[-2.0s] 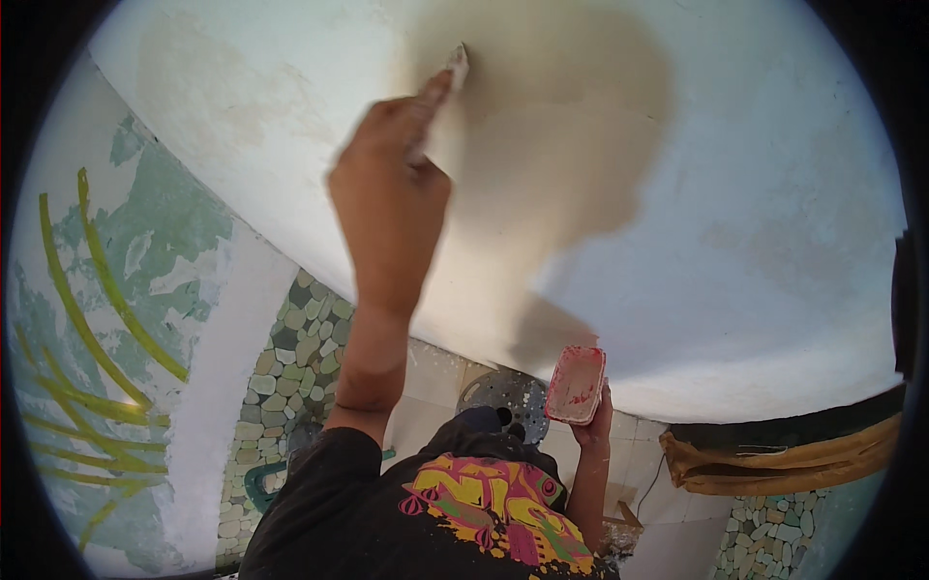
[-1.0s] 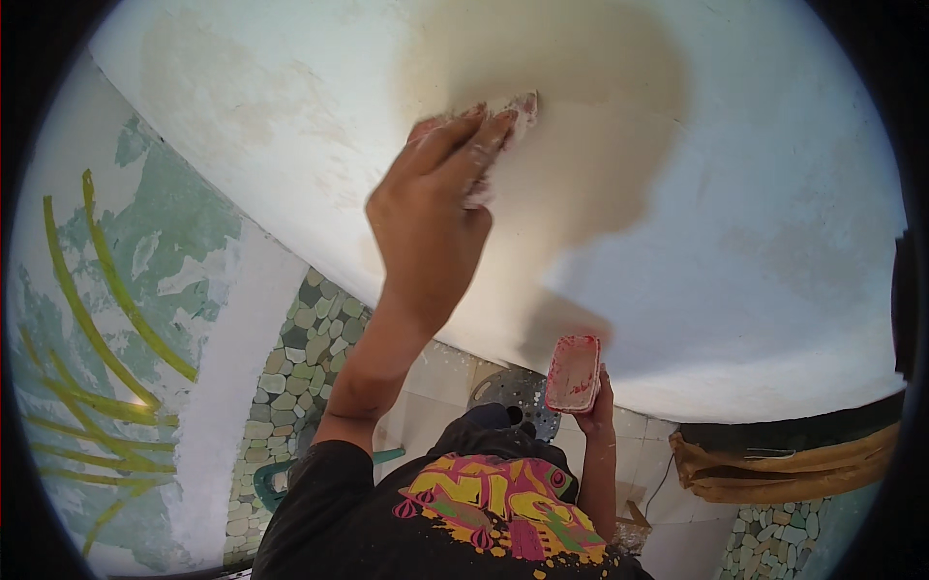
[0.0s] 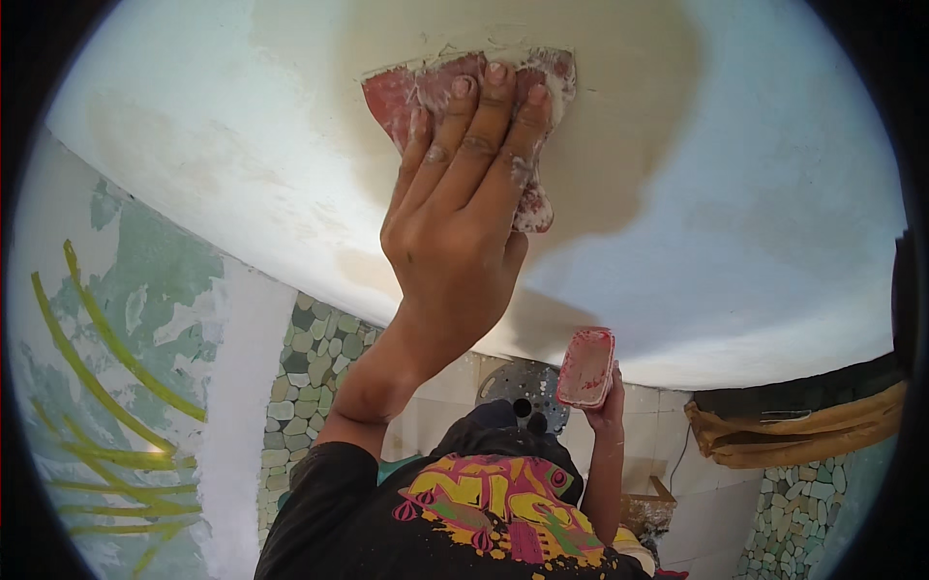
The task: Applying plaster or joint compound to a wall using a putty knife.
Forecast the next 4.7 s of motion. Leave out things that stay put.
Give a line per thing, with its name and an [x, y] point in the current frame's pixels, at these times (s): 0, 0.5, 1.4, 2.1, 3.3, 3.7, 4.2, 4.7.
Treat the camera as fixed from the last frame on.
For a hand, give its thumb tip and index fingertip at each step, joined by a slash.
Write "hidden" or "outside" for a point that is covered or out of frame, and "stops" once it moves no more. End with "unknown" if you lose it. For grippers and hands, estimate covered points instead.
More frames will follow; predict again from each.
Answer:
red putty knife: [479, 113] [520, 158] [463, 70] [549, 161] [413, 49] [473, 38] outside outside
left hand: [478, 188]/[545, 95] [517, 232]/[573, 153] [473, 145]/[542, 59] [535, 213]/[627, 167] [357, 120]/[437, 11] [479, 98]/[531, 27] [439, 25]/outside [526, 72]/[547, 3]

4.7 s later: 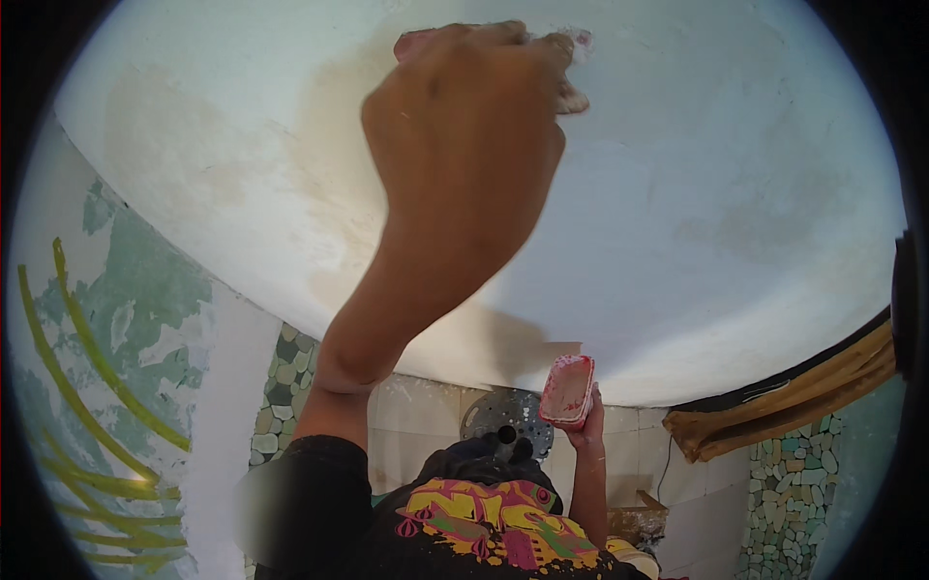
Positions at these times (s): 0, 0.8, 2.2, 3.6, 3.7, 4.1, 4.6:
red putty knife: [515, 55] [485, 196] [435, 200] [379, 201] [346, 153] [385, 175] [370, 136]
red rectangular plaster tub: [568, 390] [561, 400] hidden [533, 389] stops
left hand: [543, 120]/[564, 69] [494, 230]/[523, 195] [428, 232]/[473, 199] [391, 248]/[399, 194] [348, 185]/[374, 126] [420, 212]/[419, 168] [405, 173]/[415, 125]

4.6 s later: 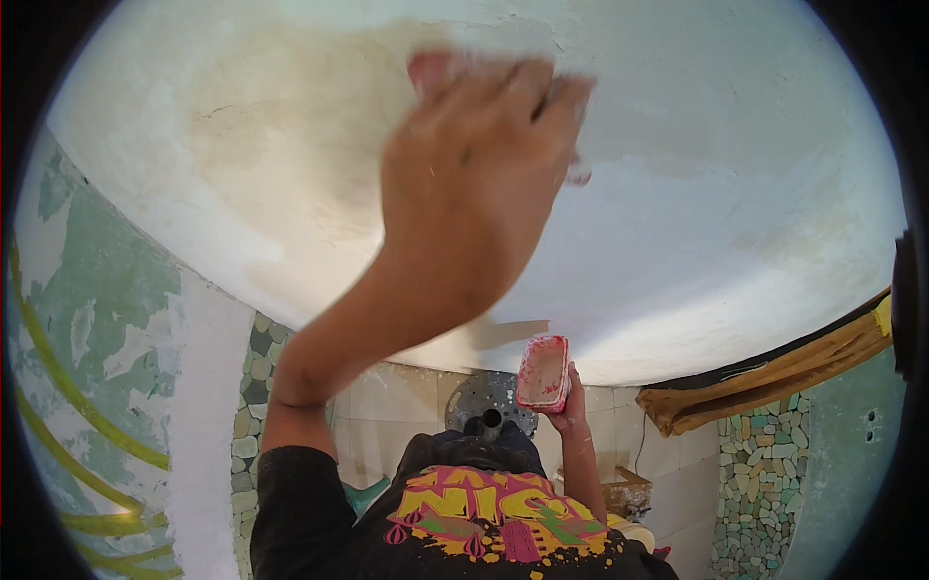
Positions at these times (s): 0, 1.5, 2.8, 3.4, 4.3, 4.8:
red putty knife: [508, 94] [510, 197] [481, 173] [486, 189] [532, 374] [523, 377]
red rectangular plaster tub: [543, 373] [541, 381] [534, 377] [536, 380] [539, 393] [539, 365]
left hand: [551, 148]/[573, 98] [528, 244]/[557, 200] [512, 213]/[533, 173] [509, 223]/[531, 189] [522, 387]/[538, 370] [518, 374]/[504, 337]

